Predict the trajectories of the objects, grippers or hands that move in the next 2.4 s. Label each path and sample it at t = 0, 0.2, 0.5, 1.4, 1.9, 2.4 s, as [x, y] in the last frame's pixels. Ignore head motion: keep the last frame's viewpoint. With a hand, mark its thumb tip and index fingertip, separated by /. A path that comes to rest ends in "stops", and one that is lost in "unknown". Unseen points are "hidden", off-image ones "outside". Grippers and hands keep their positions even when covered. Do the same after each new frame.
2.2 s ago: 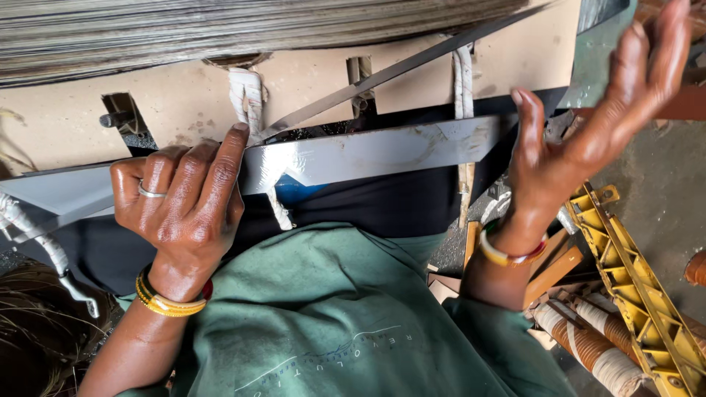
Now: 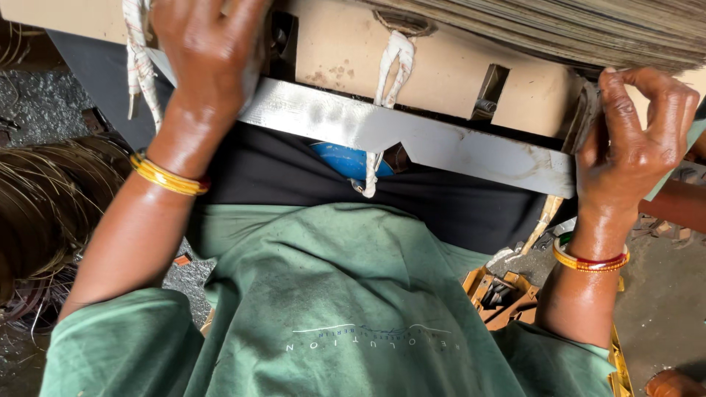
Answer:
right hand: [611, 130]/[607, 91] [601, 113]/[597, 93] [593, 117]/[581, 95] [420, 158]/[444, 114] [413, 161]/[438, 122] [410, 152]/[432, 133]

